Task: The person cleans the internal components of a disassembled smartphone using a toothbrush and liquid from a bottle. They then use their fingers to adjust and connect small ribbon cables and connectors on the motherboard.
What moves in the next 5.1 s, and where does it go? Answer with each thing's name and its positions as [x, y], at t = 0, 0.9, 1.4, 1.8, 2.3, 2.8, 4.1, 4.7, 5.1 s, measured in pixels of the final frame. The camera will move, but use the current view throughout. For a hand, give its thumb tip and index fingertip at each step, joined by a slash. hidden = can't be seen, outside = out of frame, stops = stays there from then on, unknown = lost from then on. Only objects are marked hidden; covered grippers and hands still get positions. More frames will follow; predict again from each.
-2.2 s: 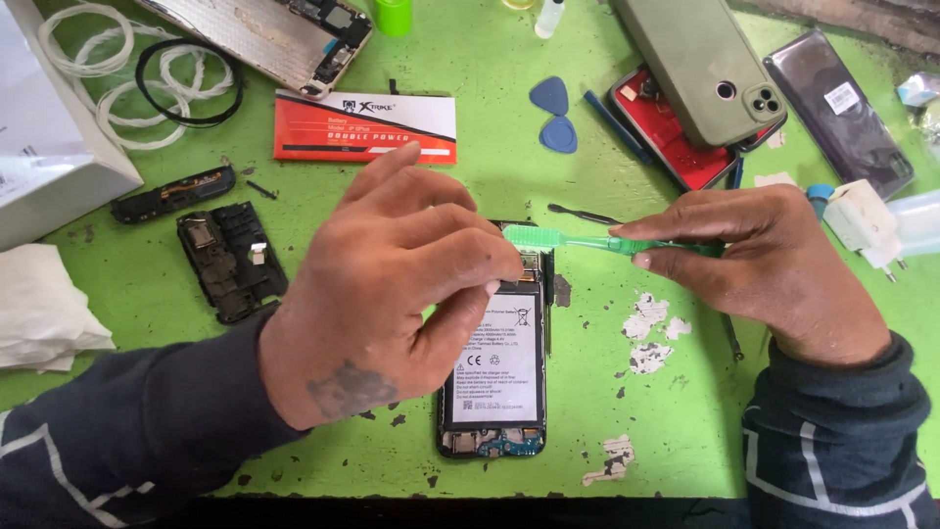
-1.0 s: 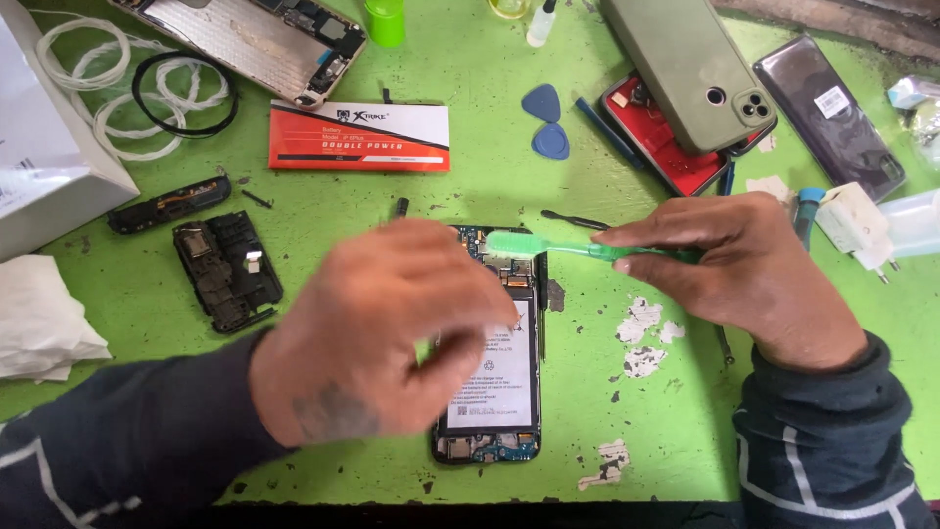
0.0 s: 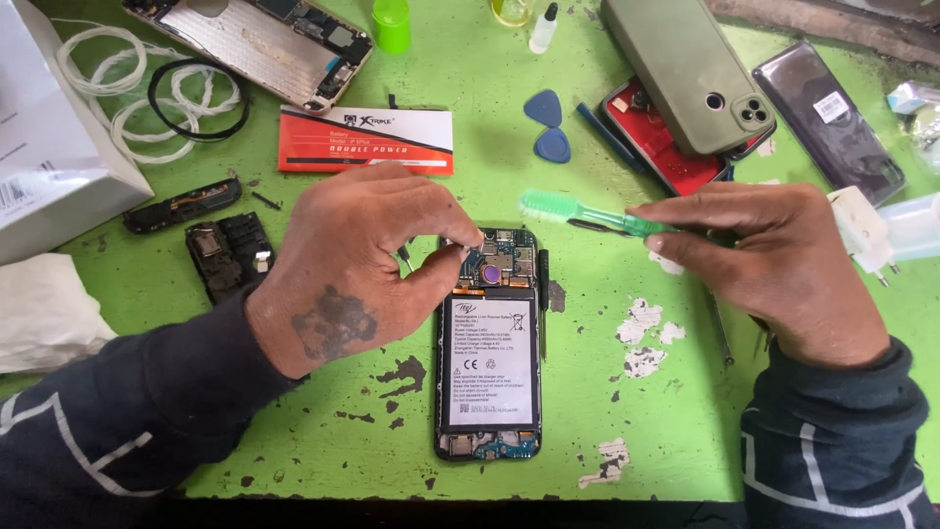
green toothbrush: [640, 226] [610, 196] [601, 192] [599, 158] stops
tiny camera module with flex connector: [479, 245] [474, 231] [474, 243] [460, 233] [462, 243] [465, 241] [488, 239] [485, 233] [484, 223]
left hand: [461, 241]/[472, 246] [461, 222]/[463, 228] [465, 242]/[464, 239] [459, 236]/[450, 223] [460, 247]/[460, 236] [463, 236]/[458, 234] [480, 247]/[474, 212] [476, 237]/[468, 230] [476, 225]/[472, 218]
right hand: [652, 246]/[638, 207] [615, 205]/[614, 176] [610, 180]/[605, 168] [647, 159]/[649, 150] [521, 202]/[503, 190] [519, 223]/[497, 202] [496, 238]/[494, 249] [495, 235]/[493, 244] [486, 225]/[490, 228]

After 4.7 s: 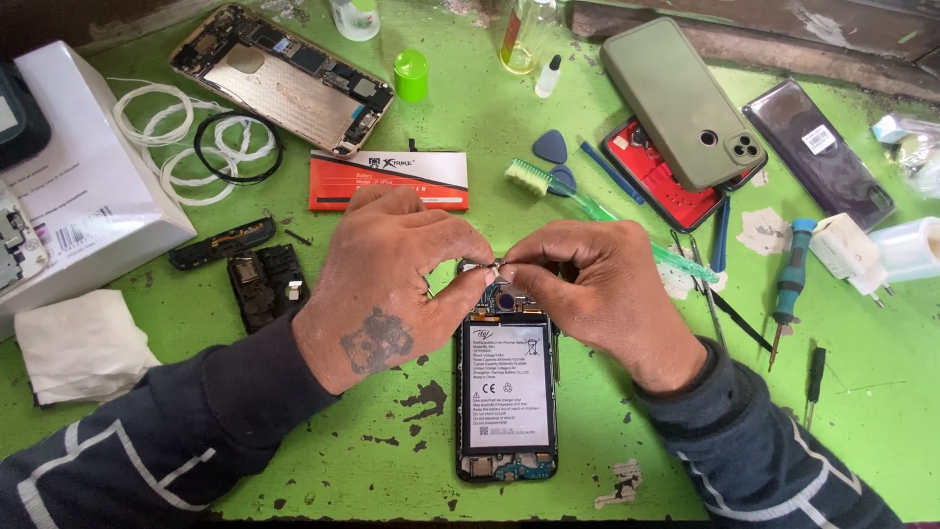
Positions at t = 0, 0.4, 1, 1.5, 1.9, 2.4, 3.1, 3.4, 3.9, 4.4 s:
left hand: [488, 270]/[481, 264] [488, 259]/[485, 253] [480, 257]/[474, 259] [487, 257]/[485, 262] [483, 255]/[487, 245] [479, 249]/[480, 252] [486, 248]/[481, 255] [481, 252]/[491, 254] [484, 257]/[501, 259] [492, 252]/[513, 258]
right hand: [506, 267]/[504, 276] [497, 259]/[501, 262] [531, 235]/[527, 233] [551, 223]/[546, 223] [556, 230]/[553, 220] [551, 263]/[531, 244] [558, 254]/[540, 241] [553, 252]/[538, 239] [551, 253]/[537, 236] [559, 254]/[536, 239]

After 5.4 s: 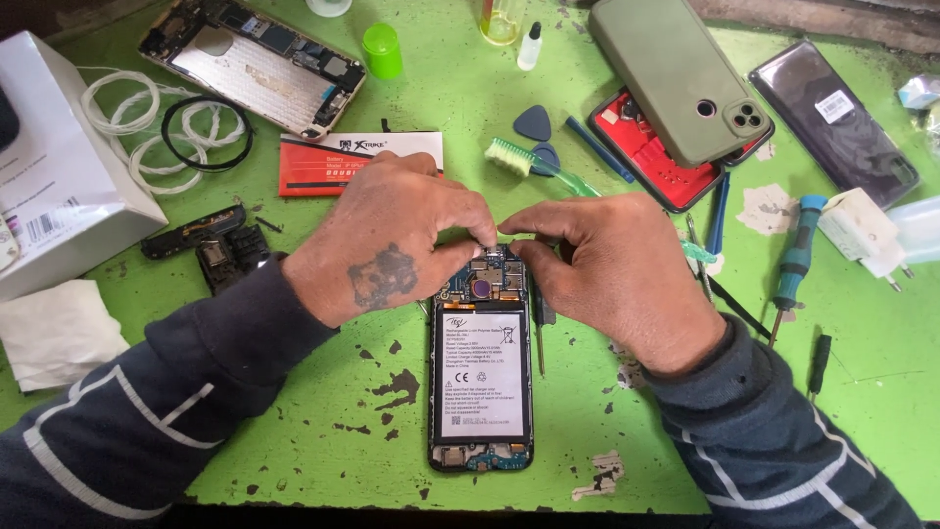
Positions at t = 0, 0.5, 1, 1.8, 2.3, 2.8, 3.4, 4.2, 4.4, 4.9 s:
tiny camera module with flex connector: [486, 247] [482, 243] [482, 245] [483, 247] [480, 220] [472, 227] [483, 240] stops
left hand: [484, 245]/[492, 238] [477, 250]/[476, 239] [472, 244]/[470, 239] [478, 253]/[475, 241] [470, 223]/[469, 213] [470, 230]/[471, 223] [487, 239]/[476, 239] [480, 244]/[478, 237] [479, 245]/[469, 240] [478, 238]/[472, 242]
right hand: [530, 243]/[506, 229] [562, 258]/[495, 241] [547, 230]/[517, 220] [535, 229]/[519, 212] [534, 220]/[523, 205] [530, 224]/[516, 209] [535, 222]/[521, 207] [534, 228]/[519, 209] [557, 241]/[508, 222] [561, 250]/[489, 250]

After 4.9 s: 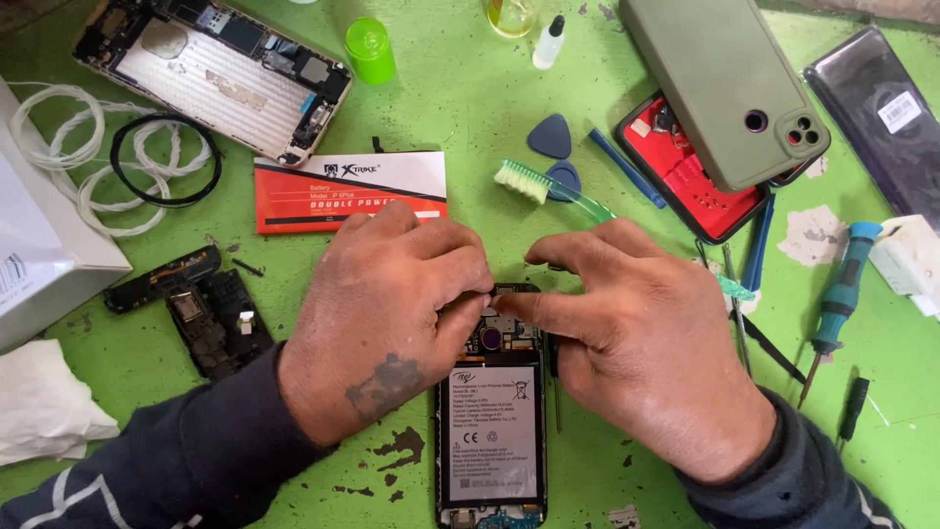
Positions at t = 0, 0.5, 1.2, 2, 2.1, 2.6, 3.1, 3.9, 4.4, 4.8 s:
left hand: [484, 289]/[477, 294] [475, 294]/[469, 293] [474, 343]/[477, 314] [479, 342]/[478, 312] [479, 339]/[478, 312] [479, 330]/[477, 313] [487, 341]/[481, 316] [482, 329]/[483, 311] [478, 323]/[480, 302] [484, 333]/[486, 310]
right hand: [580, 306]/[497, 305] [581, 320]/[499, 307] [584, 321]/[503, 304] [591, 315]/[506, 308] [600, 323]/[514, 303] [581, 311]/[490, 289] [586, 317]/[493, 293] [593, 338]/[500, 313] stops

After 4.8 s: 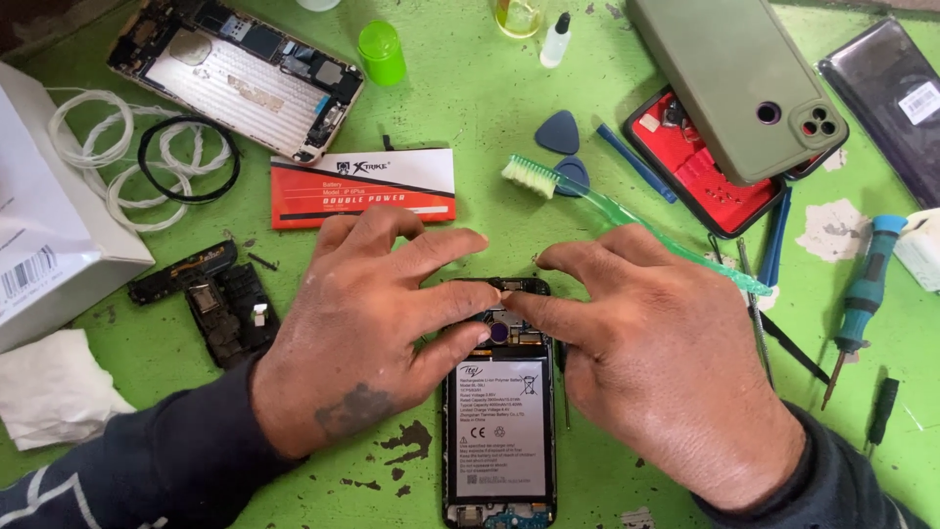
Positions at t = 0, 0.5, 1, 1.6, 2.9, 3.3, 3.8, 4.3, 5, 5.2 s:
tiny camera module with flex connector: [498, 287] [498, 287] [499, 288] [501, 288] [496, 282] [494, 283] [490, 286] [513, 261] [527, 299] [505, 306]
left hand: [489, 324]/[491, 301] [487, 322]/[492, 303] [496, 332]/[482, 310] [494, 335]/[486, 304] [479, 329]/[488, 302] [481, 319]/[483, 302] [480, 310]/[476, 303] [455, 298]/[457, 282] [488, 343]/[475, 300] [510, 356]/[494, 309]
right hand: [601, 330]/[511, 309] [596, 334]/[513, 307] [620, 318]/[522, 282] [607, 313]/[519, 292] [613, 312]/[524, 288] [545, 276]/[503, 250] [512, 269]/[485, 278] [524, 254]/[514, 256] [539, 301]/[539, 283] [517, 319]/[514, 310]

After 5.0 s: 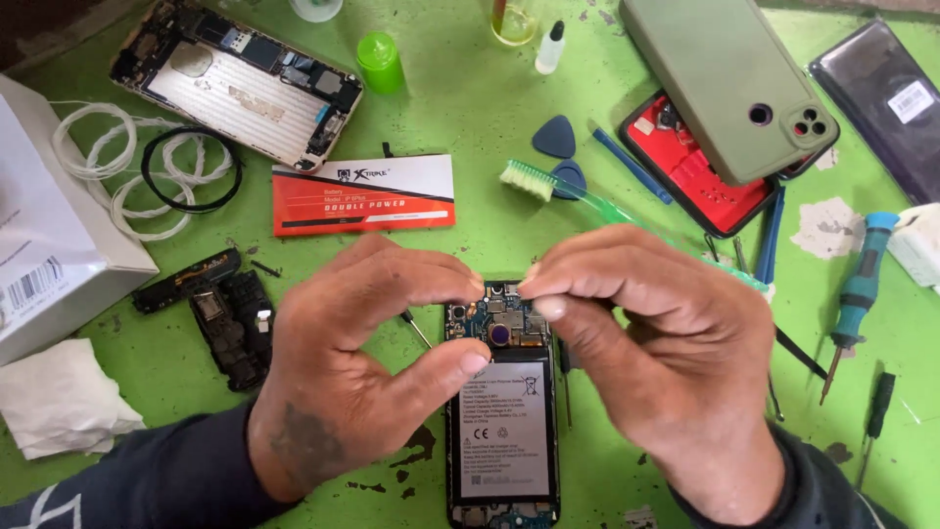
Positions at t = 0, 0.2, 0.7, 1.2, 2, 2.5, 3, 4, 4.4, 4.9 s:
opened smartphone with white battery: [501, 404] [501, 404] [501, 404] [501, 404] [501, 404] [501, 404] [501, 404] [533, 369] [529, 399] [538, 398]
tiny camera module with flex connector: [524, 298] [502, 306] [464, 308] [476, 385] [493, 493] [482, 436] [482, 424] hidden hidden hidden
small black screwdriver: [566, 370] [566, 370] [566, 370] [566, 370] [566, 370] [530, 398] [552, 416] hidden hidden hidden
left hand: [487, 342]/[473, 300] [508, 355]/[492, 309] [456, 298]/[450, 311] [460, 457]/[480, 463] [484, 493]/[477, 497] [467, 439]/[470, 445] [467, 427]/[470, 434] [427, 361]/[433, 329] [453, 412]/[482, 400] [474, 424]/[475, 401]
right hand: [535, 301]/[535, 283] [515, 319]/[512, 309] [549, 276]/[541, 260] [562, 277]/[541, 242] [584, 444]/[583, 385] [565, 458]/[598, 345] [561, 468]/[598, 353] [573, 403]/[651, 272] [563, 447]/[654, 317] [569, 436]/[651, 328]

